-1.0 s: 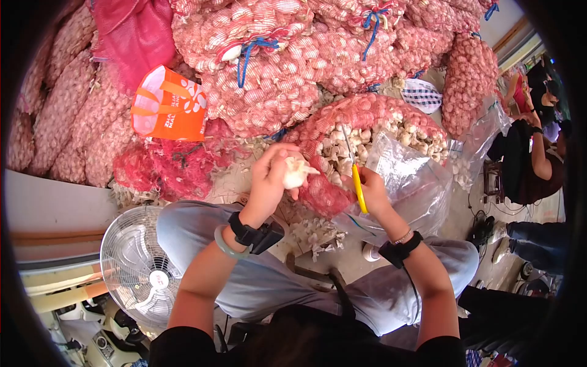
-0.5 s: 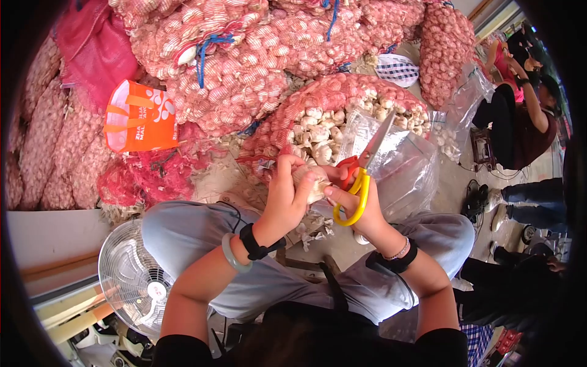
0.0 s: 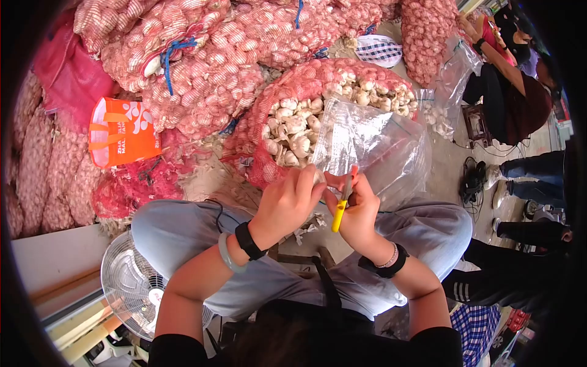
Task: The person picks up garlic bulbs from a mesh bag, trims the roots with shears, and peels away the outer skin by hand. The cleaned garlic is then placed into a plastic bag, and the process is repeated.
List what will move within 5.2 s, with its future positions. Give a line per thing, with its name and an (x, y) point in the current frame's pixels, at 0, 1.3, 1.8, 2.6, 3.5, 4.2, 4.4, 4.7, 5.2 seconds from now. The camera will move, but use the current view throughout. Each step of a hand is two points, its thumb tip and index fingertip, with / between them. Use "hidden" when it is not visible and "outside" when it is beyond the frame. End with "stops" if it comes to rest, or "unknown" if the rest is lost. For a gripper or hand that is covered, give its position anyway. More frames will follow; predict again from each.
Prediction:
white garlic bulb: (314, 178) (302, 167) (314, 181) (278, 149) (313, 173) (314, 184) (312, 180) (314, 183) (289, 166)
shears with yellow and red handles: (345, 195) (344, 183) (361, 168) (327, 194) (356, 173) (360, 183) (362, 178) (358, 179) (340, 186)
left hand: (320, 186)/(313, 167) (293, 153)/(301, 148) (307, 168)/(313, 154) (252, 133)/(278, 131) (310, 174)/(315, 159) (326, 202)/(313, 159) (325, 202)/(310, 159) (325, 201)/(320, 161) (293, 179)/(296, 145)
right hand: (325, 195)/(339, 189) (326, 191)/(327, 183) (325, 193)/(342, 180) (306, 211)/(314, 199) (323, 182)/(340, 173) (329, 188)/(340, 174) (329, 189)/(341, 178) (330, 187)/(340, 178) (319, 201)/(342, 170)

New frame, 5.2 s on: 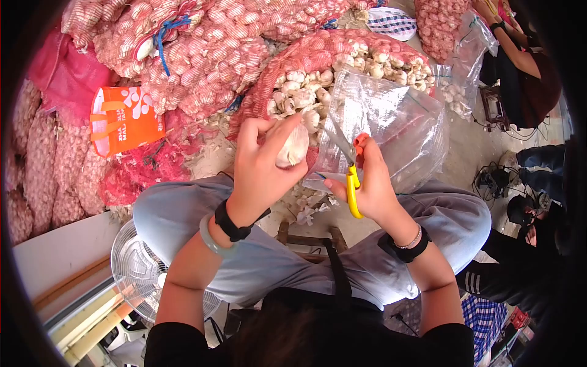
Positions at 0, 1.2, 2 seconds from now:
white garlic bulb: (292, 144) (273, 136) (280, 141)
shears with yellow and red handles: (351, 166) (335, 164) (334, 168)
left hand: (297, 158)/(298, 119) (280, 145)/(270, 109) (287, 151)/(280, 115)
right hand: (327, 183)/(354, 149) (327, 178)/(352, 161) (323, 181)/(349, 166)

